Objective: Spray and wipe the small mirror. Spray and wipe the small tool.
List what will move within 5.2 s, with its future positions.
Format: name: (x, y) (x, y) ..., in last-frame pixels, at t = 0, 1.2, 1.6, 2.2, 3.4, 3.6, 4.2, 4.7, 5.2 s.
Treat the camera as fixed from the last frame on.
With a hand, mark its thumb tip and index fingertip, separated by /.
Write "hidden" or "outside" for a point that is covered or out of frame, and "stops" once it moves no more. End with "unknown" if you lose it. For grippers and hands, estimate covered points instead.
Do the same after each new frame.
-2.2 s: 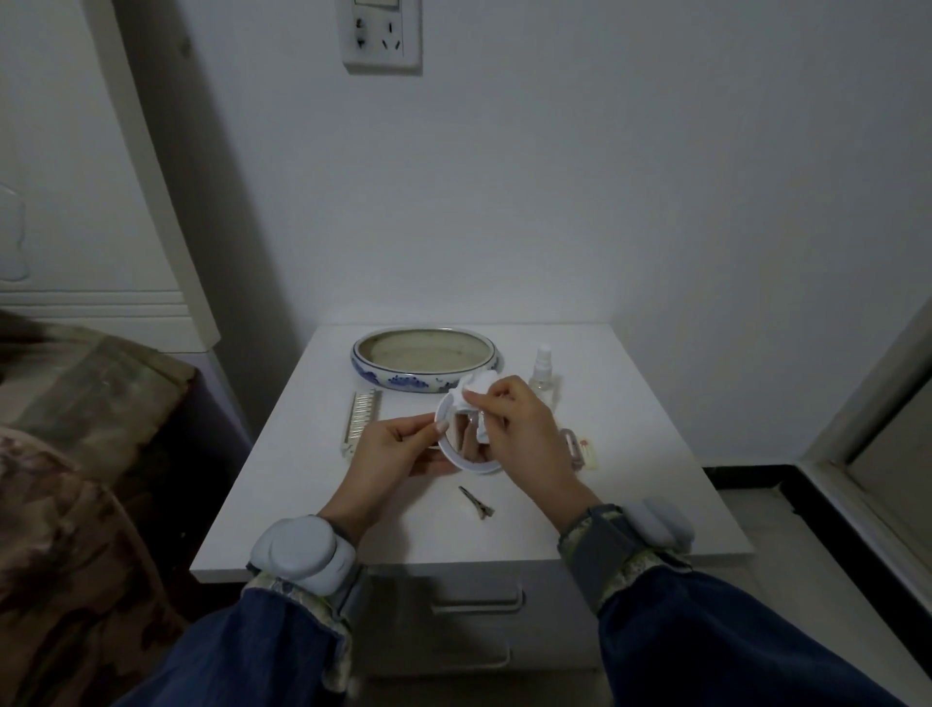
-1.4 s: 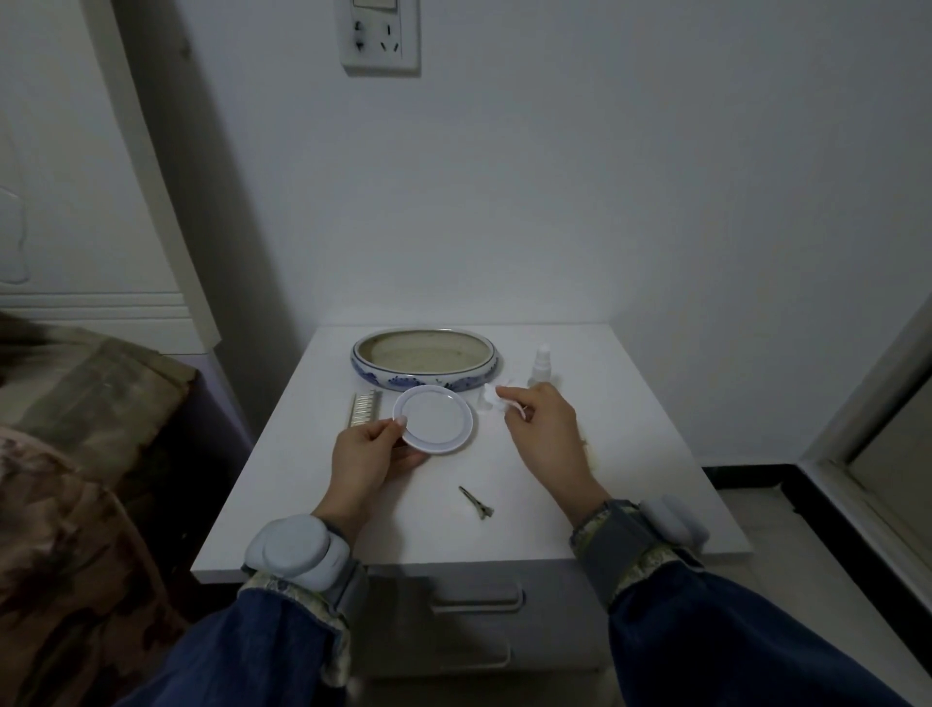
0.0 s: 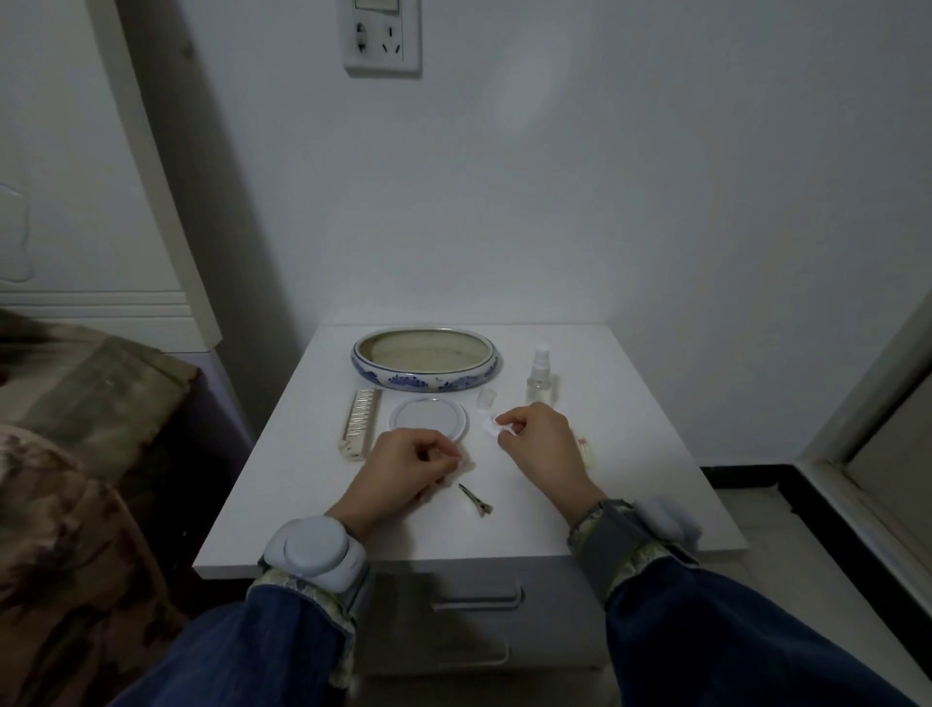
small metal clip tool: (476, 500) (461, 436) (426, 409) (437, 405) (451, 406) (445, 401) (448, 395) (448, 388) (451, 387)
small clear spray bottle: (540, 378) (540, 378) (540, 378) (540, 378) (540, 378) (540, 378) (540, 386) (531, 391) (516, 378)
left hand: (457, 457)/(461, 461) (459, 436)/(460, 429) (433, 414)/(418, 394) (435, 413)/(439, 406) (441, 412)/(448, 416) (436, 408)/(443, 415) (443, 398)/(448, 411) (443, 390)/(452, 401) (448, 388)/(455, 396)
right hand: (508, 428)/(499, 414) (506, 428)/(497, 413) (497, 411)/(501, 425) (510, 376)/(517, 389) (528, 370)/(536, 371) (525, 377)/(557, 348) (524, 379)/(532, 334) (513, 387)/(501, 344) (507, 383)/(504, 343)

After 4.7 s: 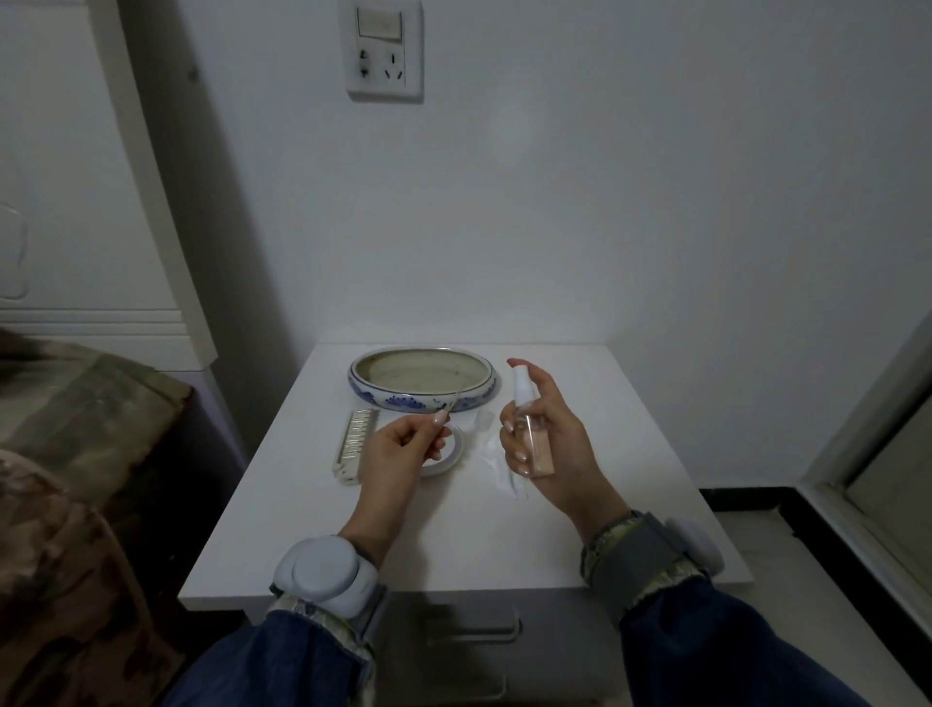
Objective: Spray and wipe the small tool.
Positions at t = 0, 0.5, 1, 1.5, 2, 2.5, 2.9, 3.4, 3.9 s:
white tissue: (501, 465) (501, 465) (501, 465) (501, 465) (501, 465) (501, 465) (500, 453) (469, 413) (467, 420)
small metal clip tool: (446, 411) (449, 410) (465, 412) (443, 411) (444, 416) (442, 415) (445, 415) (456, 435) (452, 434)
small clear spray bottle: (532, 423) (515, 407) (520, 409) (567, 392) (552, 402) stops
left hand: (441, 413)/(449, 424) (446, 411)/(452, 419) (461, 412)/(470, 423) (438, 416)/(445, 422) (438, 419)/(444, 425) (437, 418)/(442, 422) (439, 420)/(446, 429) (455, 433)/(460, 437) (450, 432)/(455, 440)
right hand: (512, 411)/(500, 367) (506, 407)/(503, 366) (508, 411)/(506, 371) (551, 388)/(564, 371) (533, 402)/(553, 371) (496, 413)/(497, 414) (500, 441)/(498, 427) (472, 426)/(463, 411) (476, 424)/(465, 404)

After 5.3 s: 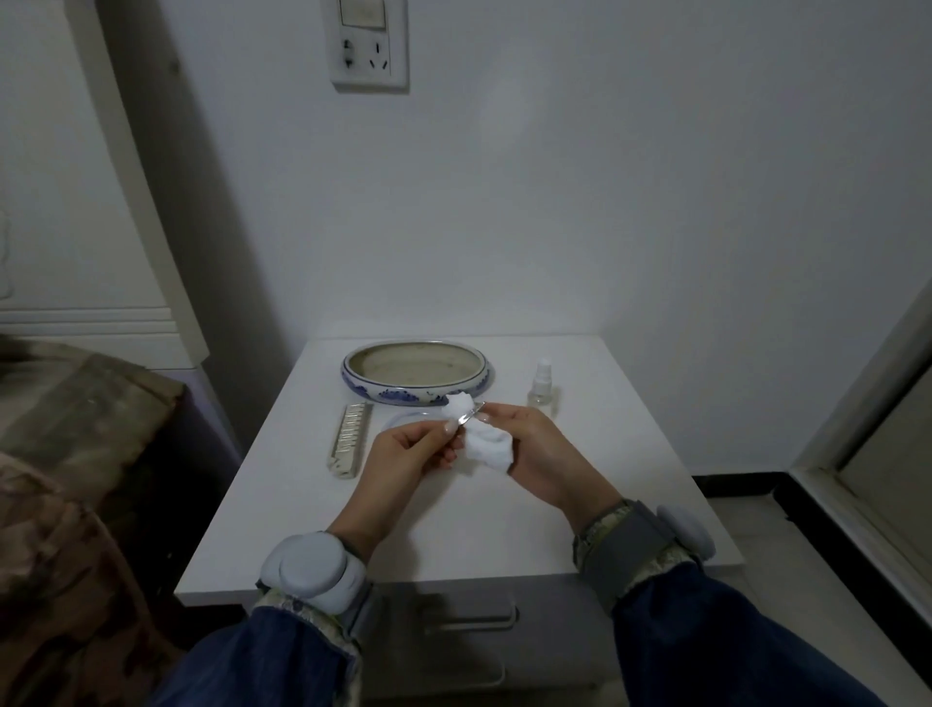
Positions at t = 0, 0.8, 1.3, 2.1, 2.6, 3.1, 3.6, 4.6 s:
white tissue: (484, 437) (480, 437) (496, 416) (480, 396) (474, 415) (464, 427) (481, 441) (467, 428)
small metal clip tool: (465, 417) (461, 411) (461, 411) (457, 415) (462, 429) (455, 439) (460, 417) (456, 438)
left hand: (453, 425)/(467, 429) (447, 421)/(458, 437) (448, 419)/(460, 427) (448, 422)/(455, 441) (456, 435)/(461, 447) (452, 434)/(458, 448) (449, 425)/(465, 438) (455, 435)/(458, 448)
right hand: (473, 420)/(452, 416) (475, 415)/(450, 414) (498, 400)/(473, 386) (487, 394)/(477, 379) (481, 418)/(472, 399) (466, 427)/(451, 411) (473, 423)/(455, 422) (469, 428)/(456, 409)

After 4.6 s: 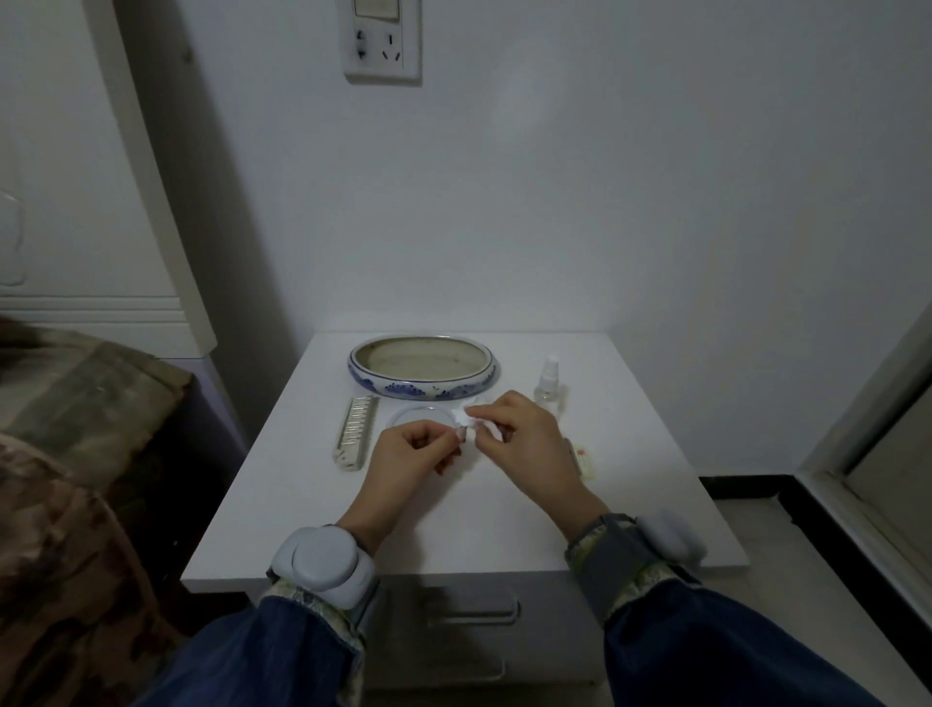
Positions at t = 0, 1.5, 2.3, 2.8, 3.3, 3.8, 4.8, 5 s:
white tissue: (473, 423) (497, 440) (504, 438) (504, 405) (486, 404) (489, 402) (509, 407) (491, 400)
small metal clip tool: (462, 433) (469, 415) (472, 418) (469, 412) (463, 411) (467, 412) stops
right hand: (475, 423)/(462, 404) (491, 417)/(484, 406) (504, 415)/(493, 410) (505, 393)/(496, 384) (482, 411)/(471, 398) (493, 405)/(483, 385) (505, 383)/(493, 383) (497, 395)/(485, 380)

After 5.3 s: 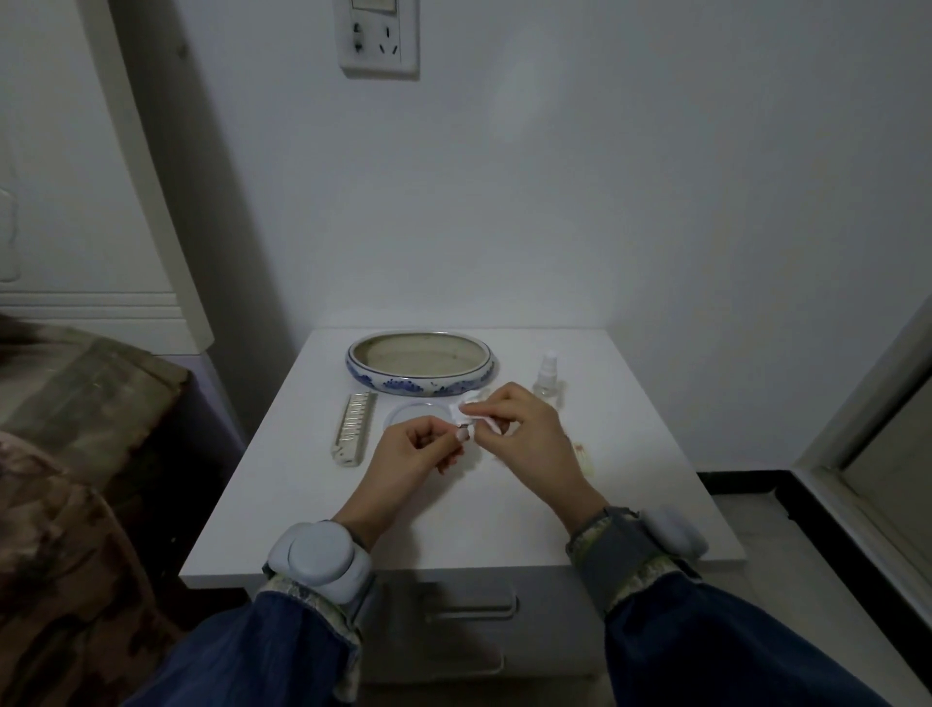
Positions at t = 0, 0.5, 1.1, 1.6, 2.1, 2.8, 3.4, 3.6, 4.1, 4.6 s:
white tissue: (475, 411) (494, 428) (505, 396) (496, 398) (491, 398) (477, 403) (480, 397) (469, 407) stops
small metal clip tool: (465, 431) (468, 409) (466, 412) (467, 418) (465, 415) (444, 417) (448, 410) (454, 424) stops
left hand: (466, 430)/(466, 442) (459, 421)/(471, 433) (457, 421)/(465, 436) (462, 426)/(468, 440) (457, 422)/(463, 438) (425, 405)/(436, 435) (435, 416)/(448, 439) (441, 428)/(453, 443) (441, 432)/(451, 444) (440, 424)/(448, 439)
right hand: (473, 420)/(462, 399) (485, 406)/(465, 403) (510, 381)/(504, 371) (492, 410)/(482, 391) (494, 412)/(485, 394) (480, 413)/(467, 396) (484, 404)/(475, 389) (477, 413)/(466, 399) stops

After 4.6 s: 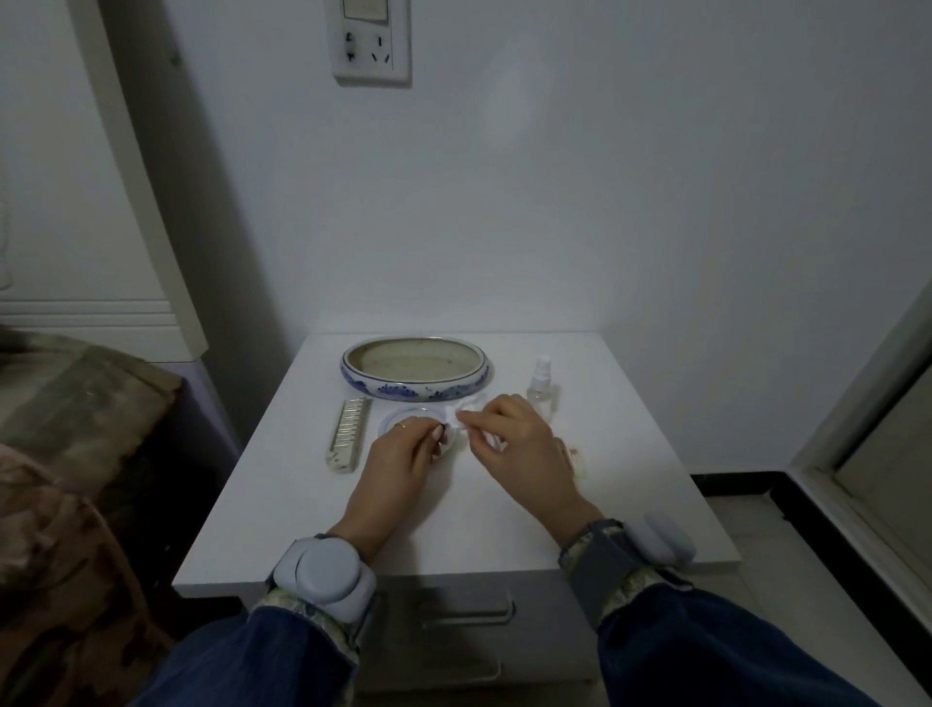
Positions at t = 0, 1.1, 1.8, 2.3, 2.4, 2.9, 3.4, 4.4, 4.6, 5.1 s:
white tissue: (466, 414) (480, 440) (468, 421) (464, 422) (474, 414) (472, 416) (462, 423) (469, 430) (495, 420) (486, 421)
small metal clip tool: (444, 429) (458, 414) (453, 431) (444, 428) (451, 423) (448, 427) (443, 425) (448, 431) (456, 420) (456, 420)
right hand: (474, 424)/(463, 409) (481, 426)/(456, 423) (476, 425)/(462, 405) (472, 423)/(457, 401) (483, 416)/(472, 396) (481, 420)/(468, 400) (477, 428)/(461, 408) (482, 430)/(469, 411) (508, 419)/(498, 402) (495, 423)/(484, 406)

